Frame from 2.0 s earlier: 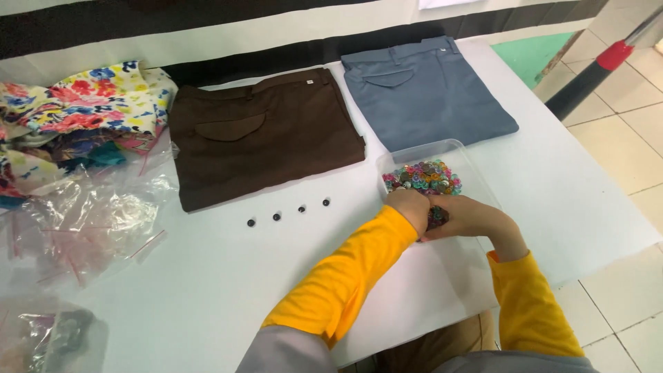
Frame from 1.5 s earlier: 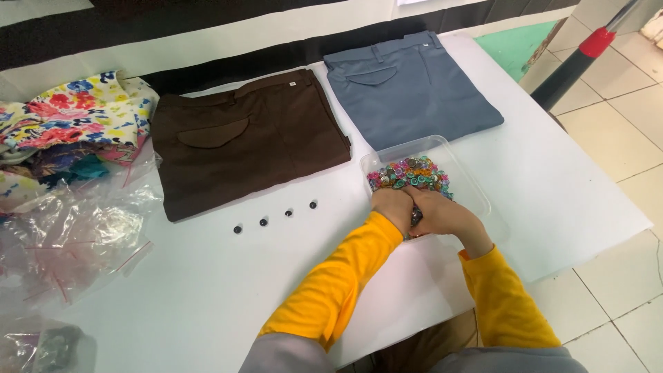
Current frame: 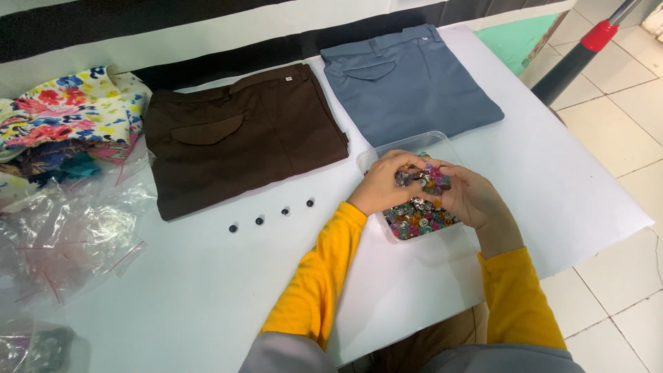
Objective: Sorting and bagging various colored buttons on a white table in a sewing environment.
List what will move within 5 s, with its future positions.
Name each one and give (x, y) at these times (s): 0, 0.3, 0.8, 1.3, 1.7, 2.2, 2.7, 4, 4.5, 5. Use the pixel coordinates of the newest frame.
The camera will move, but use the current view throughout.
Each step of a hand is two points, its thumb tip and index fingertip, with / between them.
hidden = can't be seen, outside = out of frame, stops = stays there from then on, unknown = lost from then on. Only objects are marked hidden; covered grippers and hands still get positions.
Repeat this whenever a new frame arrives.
small black button: hidden hidden hidden hidden hidden (402, 173) (353, 193) (282, 231) stops
small black button: hidden hidden hidden hidden hidden (422, 175) hidden (306, 223) stops
handful of multicolored buttons: (423, 179) (424, 179) (422, 178) (404, 202) stops
left hand: (417, 185)/(425, 165) (413, 178)/(417, 167) (384, 195)/(388, 193) (381, 193)/(388, 192) (396, 177)/(403, 164) (403, 180)/(408, 168) (351, 203)/(356, 193) (276, 240)/(279, 229) (272, 241)/(273, 223) (392, 225)/(402, 213)
right hand: (439, 168)/(420, 158) (443, 175)/(420, 159) (436, 166)/(421, 154) (430, 162)/(419, 160) (419, 181)/(412, 166) (426, 178)/(414, 164) (404, 182)/(408, 174) (300, 232)/(298, 222) (305, 235)/(301, 225) (395, 224)/(405, 217)

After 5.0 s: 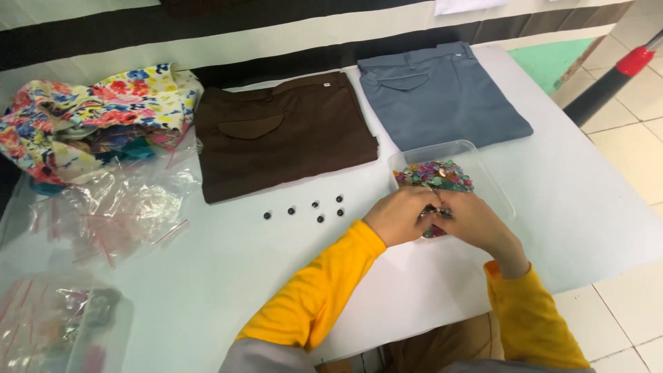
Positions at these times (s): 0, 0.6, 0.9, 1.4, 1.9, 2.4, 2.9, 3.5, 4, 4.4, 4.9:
handful of multicolored buttons: (433, 192) (433, 192) (442, 191) (453, 185) (448, 177) (456, 178) (459, 178) (446, 197) (438, 209) (443, 200) (447, 183)
left hand: (430, 214)/(439, 205) (433, 208)/(424, 205) (431, 223)/(426, 202) (436, 199)/(434, 181) (433, 182)/(436, 166) (427, 178)/(443, 166) (438, 170)/(448, 160) (432, 228)/(423, 214) (425, 228)/(412, 205) (421, 199)/(423, 199) (432, 173)/(434, 167)
right hand: (431, 216)/(441, 210) (433, 237)/(430, 191) (430, 235)/(428, 196) (445, 187)/(442, 174) (464, 194)/(449, 170) (467, 188)/(456, 167) (476, 172)/(458, 163) (440, 234)/(444, 222) (431, 231)/(430, 202) (434, 217)/(430, 190) (457, 188)/(442, 174)

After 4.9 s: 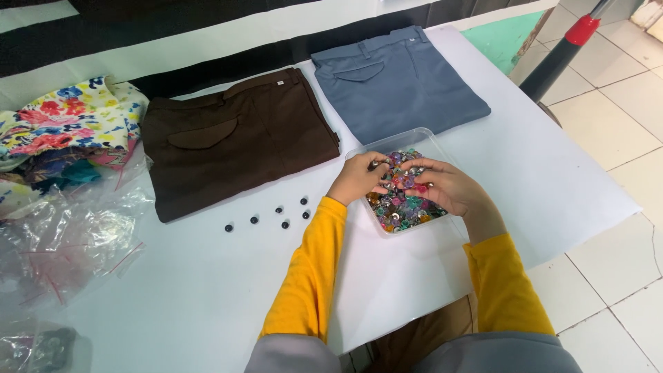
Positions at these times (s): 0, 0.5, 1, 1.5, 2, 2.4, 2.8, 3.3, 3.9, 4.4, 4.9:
handful of multicolored buttons: (402, 176) (407, 175) (406, 172) (403, 168) (400, 184) (400, 184) (398, 196) (401, 174) (405, 171) (404, 171) (408, 165)
left hand: (388, 166)/(390, 159) (384, 161)/(391, 159) (388, 178)/(398, 160) (401, 175)/(397, 163) (384, 187)/(385, 190) (378, 200)/(382, 205) (380, 213)/(379, 207) (389, 173)/(391, 164) (384, 166)/(390, 158) (385, 167)/(390, 161) (392, 172)/(392, 158)
right hand: (413, 179)/(399, 166) (423, 180)/(406, 163) (424, 179)/(409, 160) (416, 174)/(404, 156) (399, 201)/(393, 196) (384, 218)/(389, 209) (391, 211)/(384, 189) (417, 186)/(406, 164) (425, 181)/(407, 155) (419, 183)/(406, 157) (412, 172)/(409, 154)

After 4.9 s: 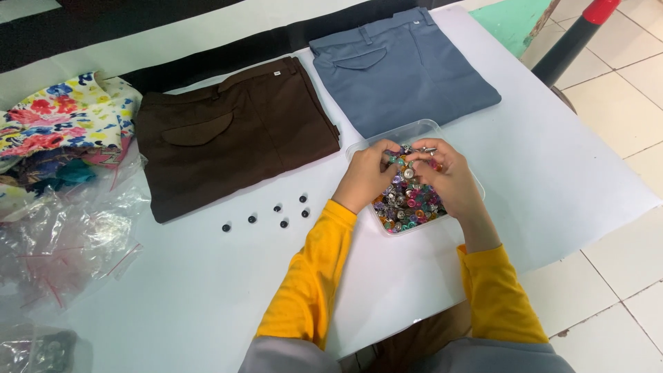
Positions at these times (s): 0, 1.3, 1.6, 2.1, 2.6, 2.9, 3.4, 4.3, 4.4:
small black button: hidden hidden hidden (322, 182) (239, 236) (233, 239) (225, 234) stops
small black button: hidden hidden hidden (374, 187) (278, 219) (261, 230) stops
handful of multicolored buttons: (412, 157) (403, 181) stops
left hand: (396, 165)/(396, 150) (380, 185)/(381, 184) (381, 165)/(384, 158) (318, 187)/(325, 181) (238, 243)/(240, 234) (231, 243)/(231, 237) (221, 240)/(225, 229) stops
right hand: (417, 164)/(414, 145) (380, 199)/(395, 202) (404, 174)/(399, 176) (374, 184)/(375, 196) (275, 225)/(277, 220) (252, 235)/(260, 227) (252, 233)/(258, 224) stops

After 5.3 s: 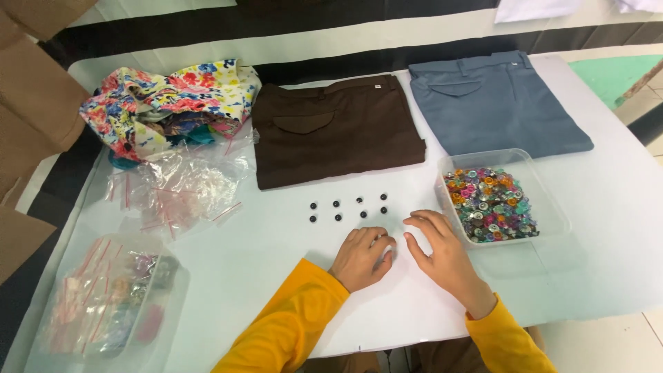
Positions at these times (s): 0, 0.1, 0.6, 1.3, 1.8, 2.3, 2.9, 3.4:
handful of multicolored buttons: (491, 204) (491, 204) (489, 210) (489, 205) (504, 192) (503, 192) (508, 193) (504, 181)
left hand: (390, 253)/(392, 243) (408, 243)/(412, 234) (468, 234)/(478, 181) (472, 221)/(469, 204) (494, 191)/(498, 183) (478, 191)/(499, 180) (488, 186)/(498, 178) (500, 183)/(504, 165)
right hand: (407, 234)/(403, 222) (427, 229)/(427, 215) (478, 241)/(484, 185) (485, 219)/(480, 189) (511, 183)/(503, 182) (518, 196)/(506, 177) (539, 183)/(509, 174) (534, 178)/(509, 169)

